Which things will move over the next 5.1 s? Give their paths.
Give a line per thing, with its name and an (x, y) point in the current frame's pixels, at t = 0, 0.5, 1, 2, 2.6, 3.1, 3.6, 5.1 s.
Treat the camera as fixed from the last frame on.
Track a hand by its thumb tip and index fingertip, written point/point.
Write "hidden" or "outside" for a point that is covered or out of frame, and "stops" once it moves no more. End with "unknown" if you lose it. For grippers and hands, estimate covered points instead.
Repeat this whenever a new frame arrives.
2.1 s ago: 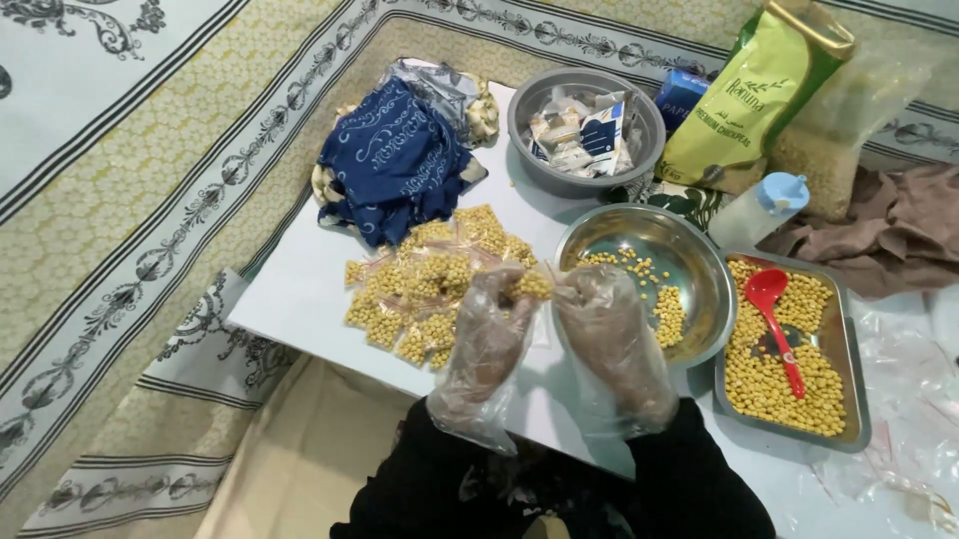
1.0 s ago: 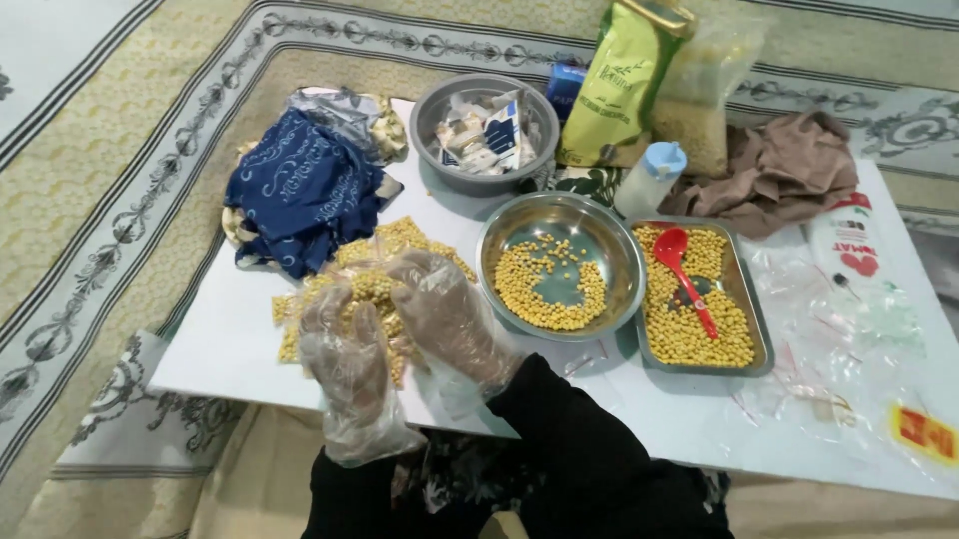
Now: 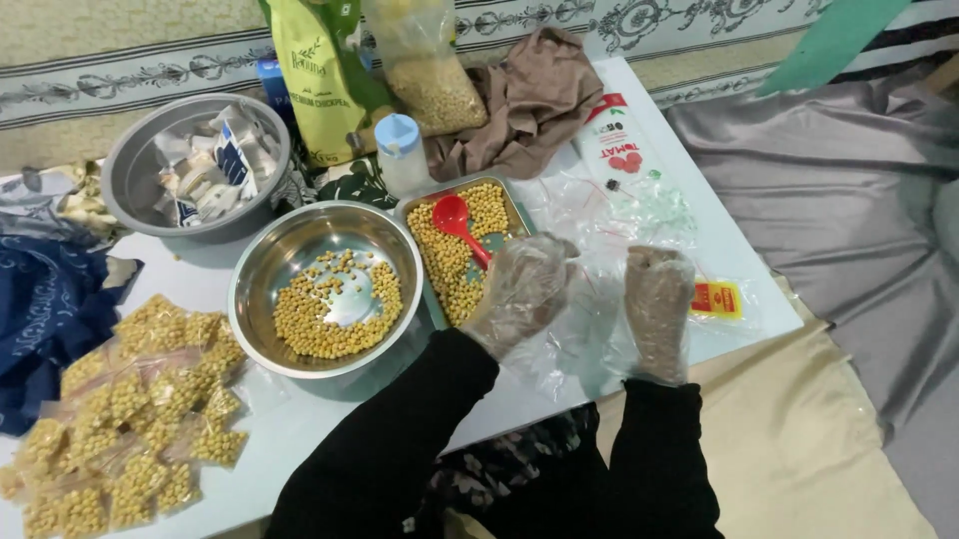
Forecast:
small clear zip bag: hidden (594, 274) (571, 247) (246, 298) (261, 302) (270, 307) (257, 310) (268, 304)
left hand: (579, 264)/(571, 261) (583, 246)/(575, 254) (572, 246)/(549, 229) (255, 274)/(261, 271) (282, 287)/(267, 294) (288, 292)/(273, 294) (264, 300)/(255, 313) (288, 286)/(272, 299)
right hand: (632, 248)/(634, 255) (613, 248)/(609, 257) (574, 215)/(580, 212) (243, 342)/(225, 310) (233, 312)/(228, 272) (242, 346)/(233, 317) (241, 313)/(226, 293) (256, 303)/(264, 255)

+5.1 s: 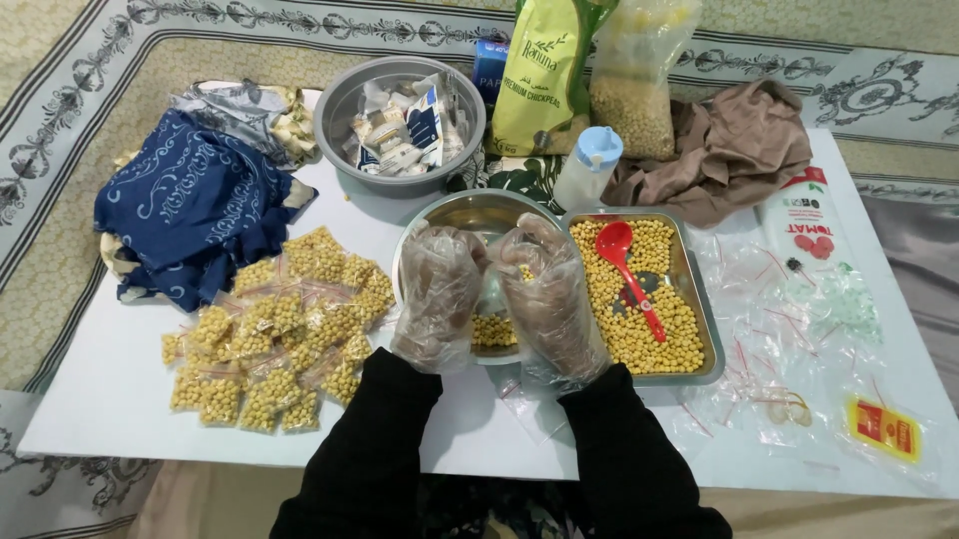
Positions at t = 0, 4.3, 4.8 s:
left hand: (497, 255)/(480, 261) (496, 282)/(480, 254) (497, 288)/(491, 265)
right hand: (499, 265)/(522, 226) (523, 295)/(474, 274) (512, 286)/(509, 286)

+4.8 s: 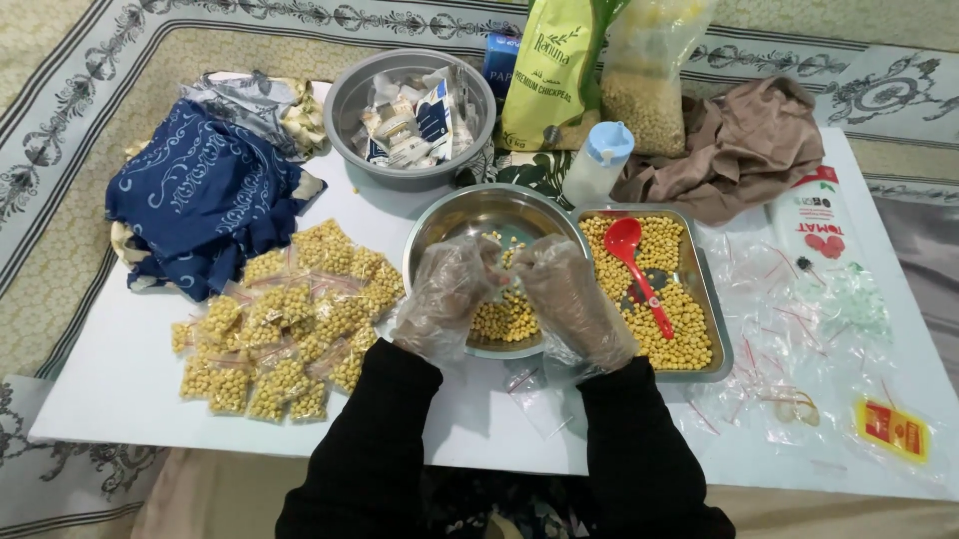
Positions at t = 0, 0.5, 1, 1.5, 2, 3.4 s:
left hand: (507, 277)/(502, 254) (501, 253)/(487, 234) (511, 284)/(506, 258) (494, 243)/(497, 239) (515, 286)/(509, 259) (526, 277)/(506, 250)
right hand: (522, 275)/(519, 275) (547, 278)/(518, 266) (508, 264)/(509, 260) (553, 279)/(532, 273) (505, 260)/(491, 252) (549, 280)/(518, 270)

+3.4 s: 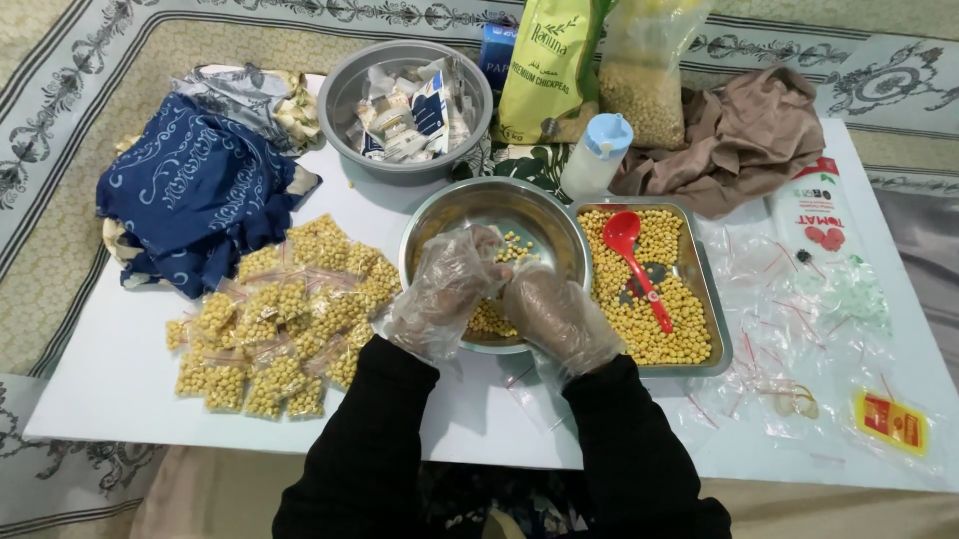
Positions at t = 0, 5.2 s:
left hand: (522, 279)/(503, 252) (494, 234)/(476, 239)

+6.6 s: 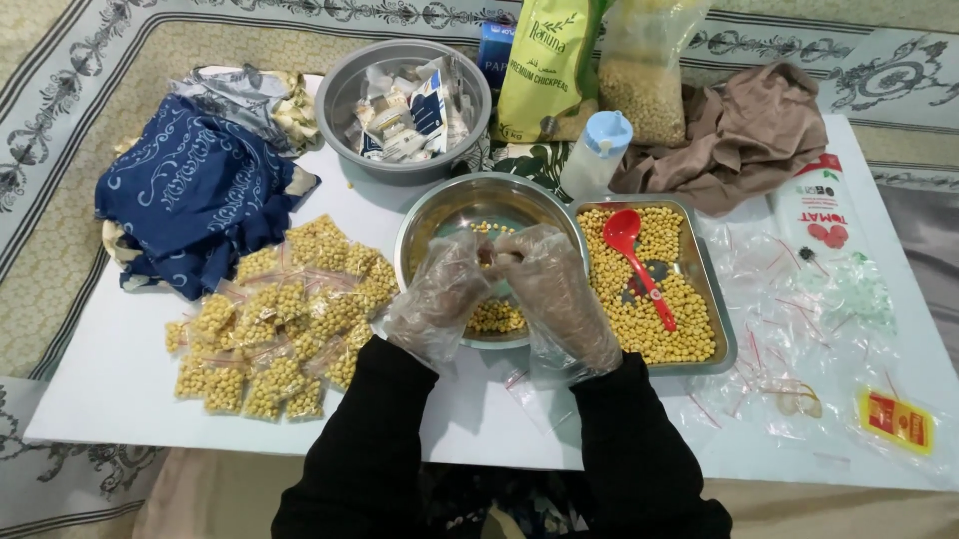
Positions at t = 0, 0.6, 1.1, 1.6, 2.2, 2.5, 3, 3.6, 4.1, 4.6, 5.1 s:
small clear zip bag: (489, 260) (492, 263) (508, 263) (505, 253) (509, 248) (509, 242) (502, 249) (508, 254) (506, 258) (505, 251) (513, 256)
left hand: (515, 269)/(501, 258) (522, 282)/(510, 255) (516, 254)/(509, 252) (499, 236)/(499, 246) (497, 239)/(497, 236) (498, 222)/(495, 222) (496, 240)/(492, 233) (502, 231)/(500, 238) (498, 227)/(497, 241) (496, 231)/(496, 235) (506, 233)/(503, 238)
right hand: (477, 266)/(480, 260) (507, 272)/(493, 251) (501, 245)/(503, 238) (486, 260)/(497, 224) (489, 255)/(500, 252) (502, 246)/(500, 248) (497, 239)/(495, 248) (498, 234)/(515, 237) (502, 242)/(506, 243) (497, 222)/(510, 230) (506, 224)/(520, 227)

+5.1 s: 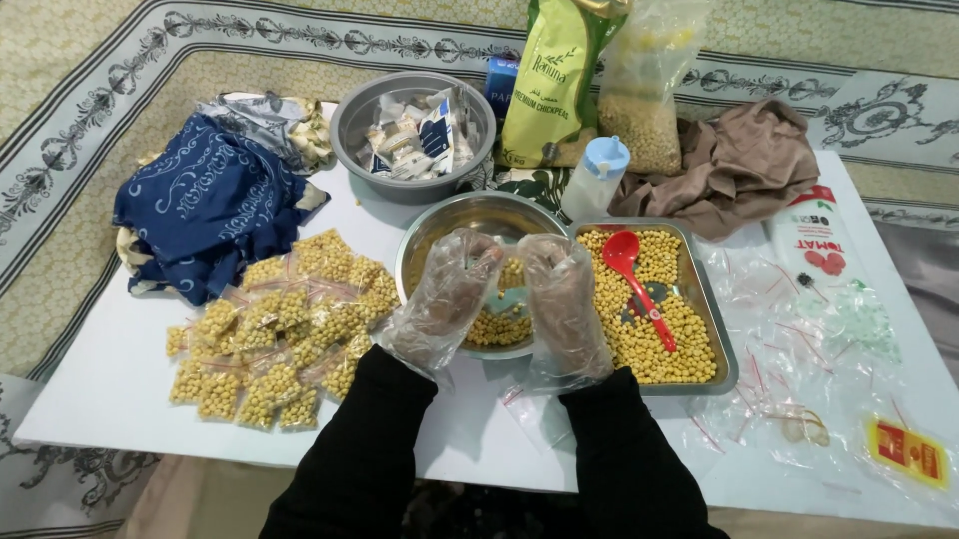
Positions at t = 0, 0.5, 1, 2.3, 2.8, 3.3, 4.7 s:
left hand: (505, 249)/(502, 254) (501, 242)/(499, 252) (536, 264)/(535, 242) (495, 243)/(502, 247) (486, 242)/(497, 251) (492, 235)/(500, 247) (496, 247)/(503, 252)
right hand: (506, 241)/(519, 245) (498, 252)/(513, 250) (513, 243)/(512, 249) (504, 246)/(515, 250) (492, 253)/(490, 252) (509, 243)/(507, 252) (500, 248)/(501, 266)

